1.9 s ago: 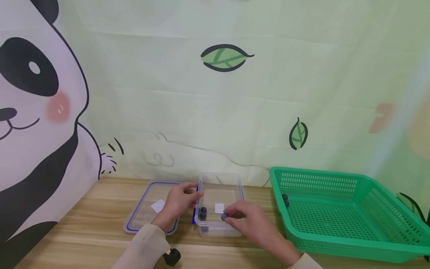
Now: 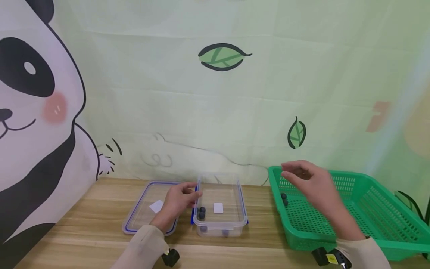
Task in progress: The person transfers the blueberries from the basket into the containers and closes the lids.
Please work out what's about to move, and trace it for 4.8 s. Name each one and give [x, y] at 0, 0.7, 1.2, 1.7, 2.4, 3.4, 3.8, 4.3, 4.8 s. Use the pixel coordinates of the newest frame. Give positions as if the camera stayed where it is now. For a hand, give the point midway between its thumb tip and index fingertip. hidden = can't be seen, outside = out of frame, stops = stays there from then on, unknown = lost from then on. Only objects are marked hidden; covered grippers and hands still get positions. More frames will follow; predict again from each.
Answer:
blueberry: [286, 203] [286, 203] [286, 203] [286, 203] [286, 203] [285, 191] [284, 164] [276, 157] [253, 169]
right hand: [274, 167] [283, 163] [283, 168] [278, 183] [279, 195] [277, 186] [278, 162] [272, 155] [251, 167]

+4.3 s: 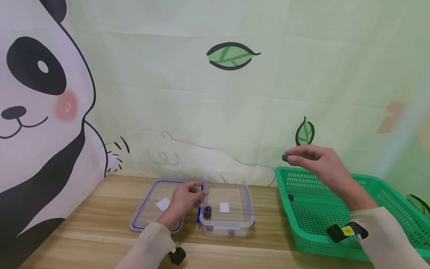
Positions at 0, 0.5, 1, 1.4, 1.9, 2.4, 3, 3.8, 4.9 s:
blueberry: [286, 158] [262, 170] [236, 190] [226, 207] [225, 214] [219, 221] stops
right hand: [280, 156] [258, 167] [233, 186] [222, 200] [221, 207] [221, 207] [222, 203] [249, 177] [286, 165]

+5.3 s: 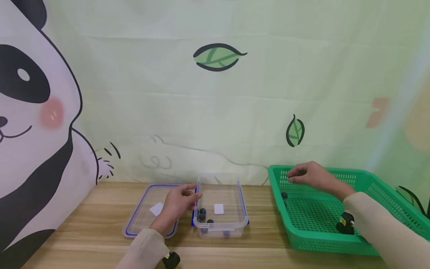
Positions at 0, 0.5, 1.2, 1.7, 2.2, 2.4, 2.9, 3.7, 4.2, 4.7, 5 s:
blueberry: [284, 195] [284, 195] [284, 195] [284, 195] [287, 198] [287, 190] [283, 157] [266, 160] [252, 175] [237, 188] [228, 199]
right hand: [279, 176] [279, 187] [280, 192] [278, 193] [278, 193] [277, 186] [275, 156] [260, 159] [247, 172] [233, 185] [224, 194]

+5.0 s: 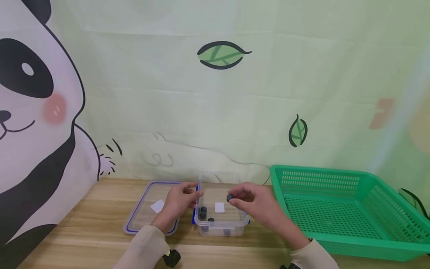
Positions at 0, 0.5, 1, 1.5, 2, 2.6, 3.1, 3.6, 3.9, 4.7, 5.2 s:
blueberry: [230, 198] [225, 210] [224, 214] hidden hidden hidden [218, 222] stops
right hand: [226, 193] [221, 204] [219, 208] [220, 208] [223, 200] [260, 169] [280, 157] [282, 173] [279, 187] [279, 205] [279, 206]

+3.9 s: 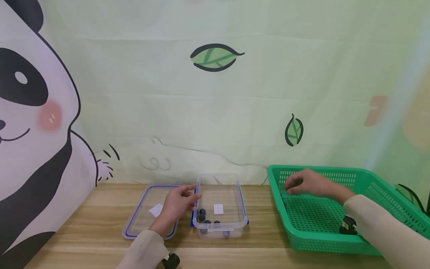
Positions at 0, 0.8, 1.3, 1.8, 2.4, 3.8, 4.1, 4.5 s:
blueberry: hidden hidden hidden [285, 196] [282, 163] [227, 180] [220, 189] [212, 209]
right hand: [277, 187] [278, 205] [278, 206] [277, 192] [275, 162] [225, 178] [218, 187] [211, 203]

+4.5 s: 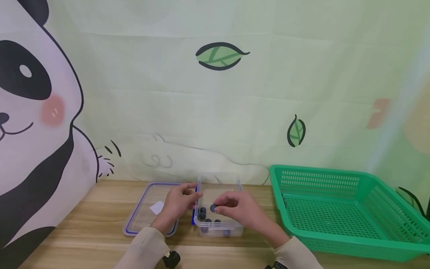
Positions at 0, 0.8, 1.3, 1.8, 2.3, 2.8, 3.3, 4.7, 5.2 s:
blueberry: [214, 208] hidden hidden [236, 232] stops
right hand: [212, 201] [212, 210] [212, 206] [227, 184] [254, 167] [270, 159] [273, 170] [277, 200] [278, 201]

